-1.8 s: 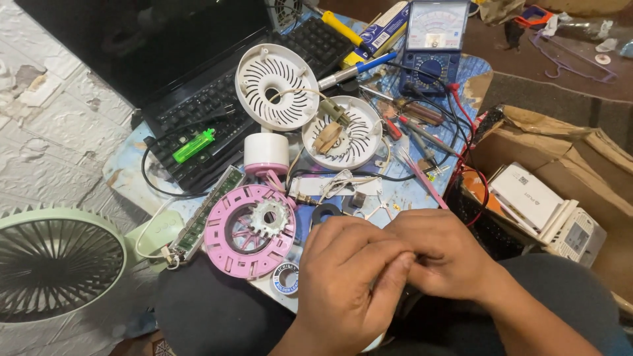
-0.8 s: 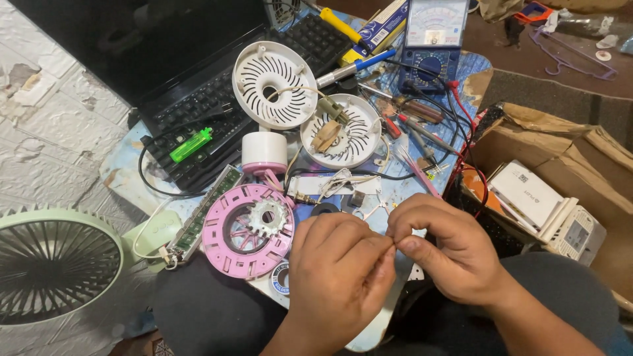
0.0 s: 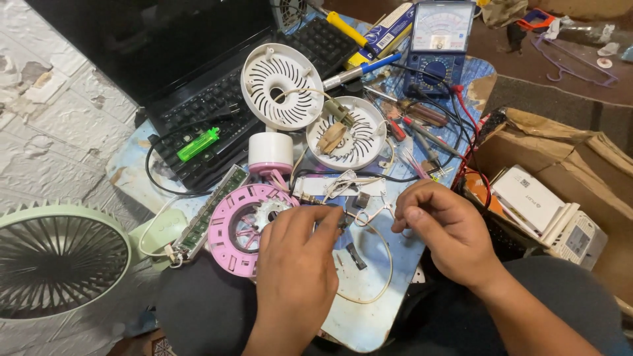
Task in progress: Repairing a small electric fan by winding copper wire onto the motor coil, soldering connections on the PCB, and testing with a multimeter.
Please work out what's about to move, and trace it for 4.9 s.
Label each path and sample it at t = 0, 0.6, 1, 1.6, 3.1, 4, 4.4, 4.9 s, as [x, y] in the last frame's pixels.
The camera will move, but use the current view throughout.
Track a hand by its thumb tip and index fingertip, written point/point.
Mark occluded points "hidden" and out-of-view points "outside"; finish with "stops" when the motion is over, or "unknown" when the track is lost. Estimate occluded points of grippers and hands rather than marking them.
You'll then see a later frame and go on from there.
black keyboard: [237, 103] [237, 103] [237, 103] [237, 103] [235, 81] [223, 94] [219, 95] [222, 105]
white round fan grille with centre hole: [282, 87] [282, 87] [282, 87] [282, 87] [267, 77] [251, 76] [257, 74] [266, 68]
thin copper wire: [384, 209] [382, 209] [386, 208] [359, 195] [389, 210] stops
left hand: [323, 247]/[340, 210] [309, 217]/[304, 210] [222, 189]/[225, 171] [246, 175]/[252, 161] [249, 148]/[208, 84] [214, 163]/[195, 89] [198, 165]/[201, 94] [247, 67]/[254, 43]
right hand: [411, 209]/[403, 220] [394, 215]/[400, 215] [394, 206]/[399, 207] [349, 174]/[348, 169] [290, 139]/[287, 50] [261, 127]/[263, 47] [269, 94]/[280, 42] [399, 51]/[410, 45]

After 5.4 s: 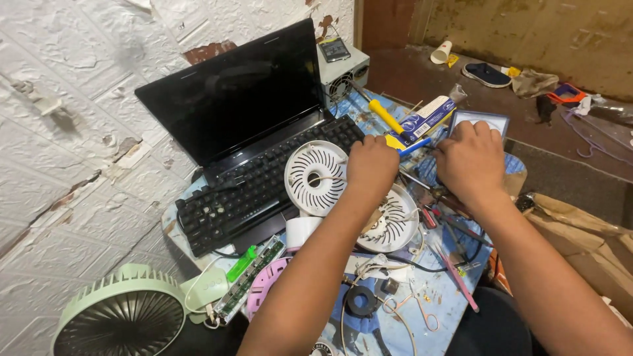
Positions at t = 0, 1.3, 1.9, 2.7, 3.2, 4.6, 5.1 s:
blue-handled soldering iron: [408, 149] [381, 176] [394, 180] stops
black power cord: [391, 257] [391, 257] [394, 257] [370, 255] [366, 242] [329, 224] [315, 238]
long green circuit board in white casing: [248, 279] [248, 279] [248, 279] [248, 279] [248, 279] [267, 253] [263, 257]
thin pink tool: [455, 277] [455, 277] [447, 267] [440, 290] stops
left hand: [385, 165]/[386, 155] [416, 219]/[415, 214] [351, 247]/[363, 256] [321, 260]/[336, 264] [346, 246]/[347, 241] [260, 269]/[253, 248] [241, 285]/[244, 252]
right hand: [439, 155]/[445, 149] [506, 203]/[504, 199] [448, 290]/[453, 274] [434, 299]/[431, 283] [359, 295]/[361, 275] [316, 239]/[312, 237] [296, 262]/[291, 254]

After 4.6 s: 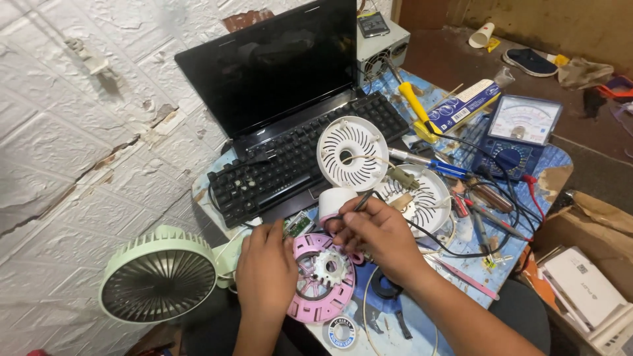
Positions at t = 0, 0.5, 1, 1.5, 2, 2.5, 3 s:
black power cord: [364, 201] [350, 214] [348, 209] [346, 204] [338, 193] [323, 150] [334, 163]
long green circuit board in white casing: [296, 226] [291, 230] [290, 231] [286, 232] [280, 231] [288, 232] [294, 235]
left hand: [288, 241]/[281, 221] [268, 255]/[272, 224] [266, 263]/[271, 225] [265, 263]/[267, 226] [261, 269]/[259, 226] [267, 264]/[268, 226] [285, 258]/[281, 245]
right hand: [347, 216]/[342, 214] [326, 236]/[320, 229] [330, 218]/[324, 222] [324, 211]/[315, 218] [341, 181]/[331, 200] [365, 153]/[342, 156] [373, 159]/[352, 167]

